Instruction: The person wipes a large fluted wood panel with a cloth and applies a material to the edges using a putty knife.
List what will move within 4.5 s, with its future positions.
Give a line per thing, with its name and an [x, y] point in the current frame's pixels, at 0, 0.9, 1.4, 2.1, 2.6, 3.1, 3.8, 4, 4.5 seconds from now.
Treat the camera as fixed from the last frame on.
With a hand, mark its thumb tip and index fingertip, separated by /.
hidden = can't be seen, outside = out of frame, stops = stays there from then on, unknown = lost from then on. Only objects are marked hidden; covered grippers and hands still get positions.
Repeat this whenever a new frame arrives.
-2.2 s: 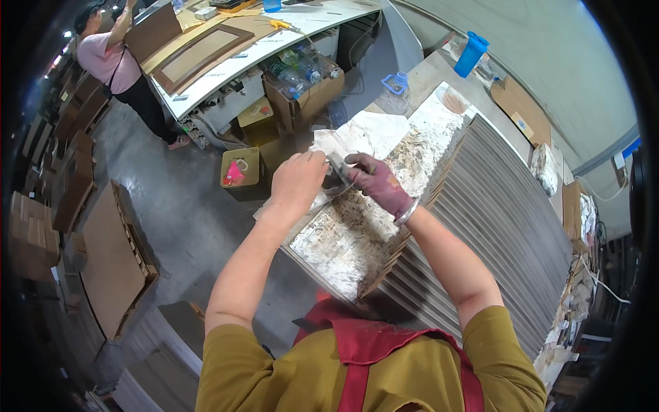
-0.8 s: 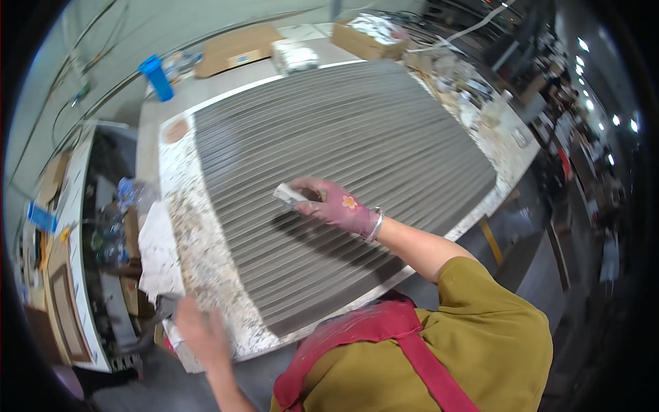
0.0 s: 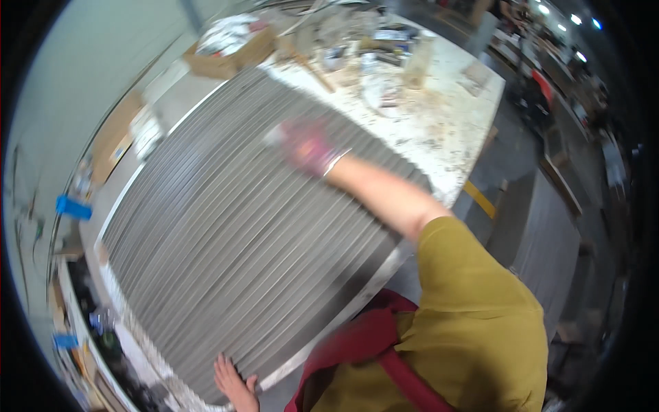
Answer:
white folded wiping pad: [275, 136] [311, 155] [378, 114] [265, 277] [371, 111] [366, 111] [331, 91] [338, 99] [208, 230]
right hand: [280, 149]/[283, 142] [321, 169]/[316, 158] [373, 119]/[377, 115] [275, 268]/[270, 261] [378, 122]/[374, 107] [376, 120]/[369, 104] [333, 95]/[332, 85] [339, 104]/[341, 96] [213, 231]/[215, 221]

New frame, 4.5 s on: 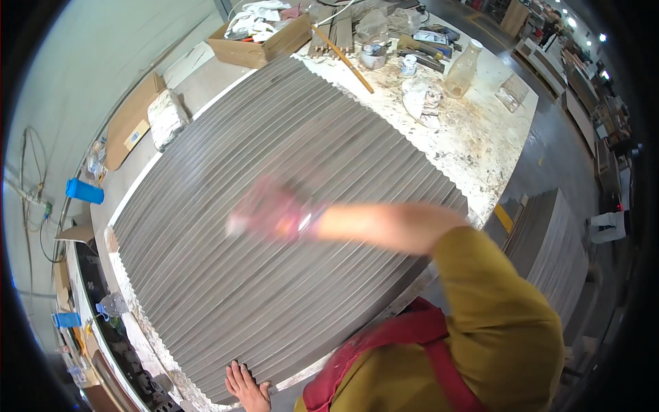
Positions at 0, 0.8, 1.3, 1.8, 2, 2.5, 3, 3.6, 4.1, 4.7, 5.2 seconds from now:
white folded wiping pad: [237, 224] [362, 81] [239, 187] [333, 76] [335, 77] [331, 183] [432, 137] [435, 140] [403, 185] [352, 223] [406, 179]
right hand: [243, 226]/[245, 214] [364, 85]/[365, 78] [253, 184]/[247, 178] [334, 80]/[338, 72] [339, 84]/[340, 75] [348, 190]/[337, 176] [434, 139]/[437, 129] [442, 146]/[440, 134] [419, 193]/[411, 171] [368, 233]/[356, 217] [417, 192]/[410, 172]

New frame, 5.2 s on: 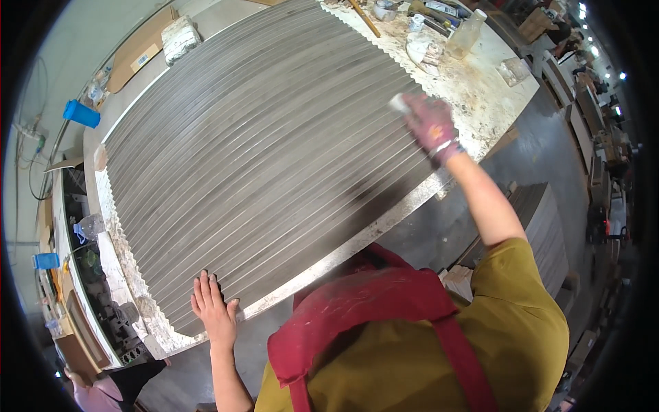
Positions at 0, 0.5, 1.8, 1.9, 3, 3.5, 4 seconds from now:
white folded wiping pad: [399, 103] [421, 104] [414, 119] [329, 207] [445, 107] [398, 152] [459, 121]
right hand: [410, 117]/[404, 97] [421, 117]/[422, 99] [420, 132]/[423, 123] [361, 199]/[363, 189] [442, 121]/[448, 105] [403, 153]/[403, 144] [461, 131]/[455, 121]

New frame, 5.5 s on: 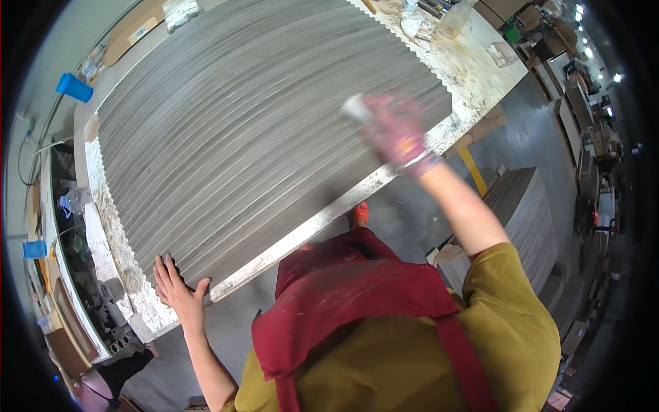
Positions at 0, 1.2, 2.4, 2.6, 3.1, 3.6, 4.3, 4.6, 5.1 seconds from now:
white folded wiping pad: [356, 107] [312, 179] [220, 218] [235, 132] [191, 189] [265, 99] [196, 164] [170, 166] [193, 92]
left hand: [206, 282]/[166, 259] [182, 293]/[148, 288] [181, 295]/[163, 288] [181, 294]/[162, 287] [181, 295]/[163, 289] [182, 305]/[167, 299] [187, 305]/[170, 296] [191, 305]/[171, 297] [195, 309]/[173, 301]
right hand: [361, 132]/[359, 110] [338, 183]/[325, 158] [244, 212]/[235, 195] [245, 155]/[238, 136] [217, 169]/[210, 161] [288, 95]/[285, 80] [211, 159]/[211, 158] [188, 148]/[185, 141] [206, 93]/[204, 85]

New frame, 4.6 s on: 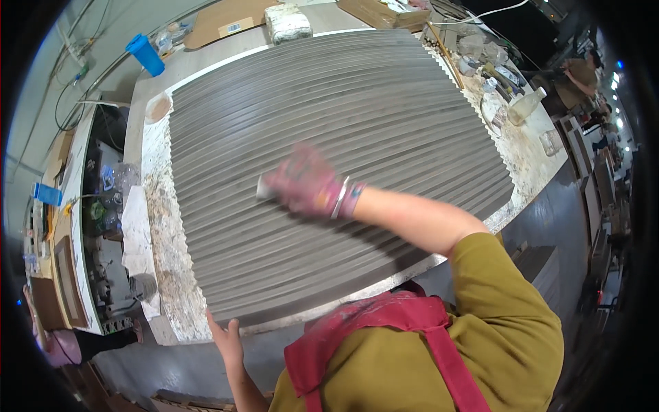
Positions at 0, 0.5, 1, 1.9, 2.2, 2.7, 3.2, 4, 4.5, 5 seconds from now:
white folded wiping pad: [265, 186] [299, 116] [361, 101] [324, 216] [399, 206] [346, 269] [320, 242] [273, 186] [309, 136] [270, 248]
right hand: [292, 176]/[289, 167] [313, 123]/[311, 113] [356, 115]/[357, 98] [349, 231]/[339, 213] [402, 225]/[401, 200] [360, 285]/[349, 262] [341, 252]/[330, 236] [284, 196]/[281, 187] [303, 159]/[304, 142] [301, 254]/[285, 241]

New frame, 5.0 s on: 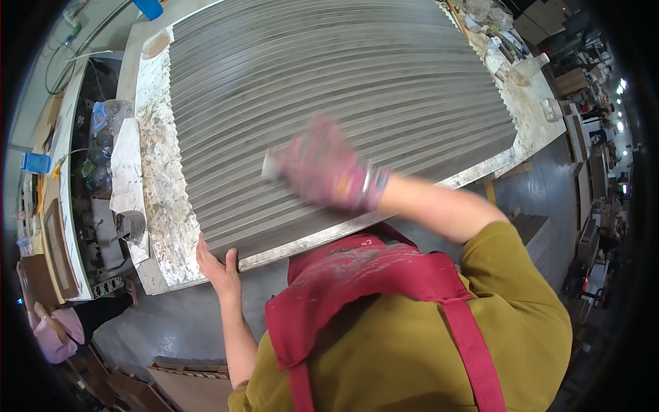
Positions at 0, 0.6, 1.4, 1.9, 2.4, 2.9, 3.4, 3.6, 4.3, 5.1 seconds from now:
white folded wiping pad: [272, 165] [407, 157] [324, 151] [257, 234] [229, 188] [202, 228] [203, 183] [211, 162] [262, 130] [235, 157]
left hand: [234, 249]/[202, 236] [225, 248]/[198, 238] [233, 244]/[201, 235] [244, 243]/[208, 228] [247, 245]/[210, 233] [250, 244]/[213, 232] [248, 244]/[213, 235] [247, 247]/[207, 234] [243, 250]/[207, 239] [249, 248]/[208, 223]
right hand: [305, 171]/[288, 157] [414, 175]/[412, 151] [336, 176]/[321, 151] [277, 238]/[258, 227] [251, 198]/[229, 186] [221, 228]/[205, 217] [223, 187]/[208, 171] [229, 173]/[216, 158] [276, 140]/[272, 132] [258, 170]/[237, 150]

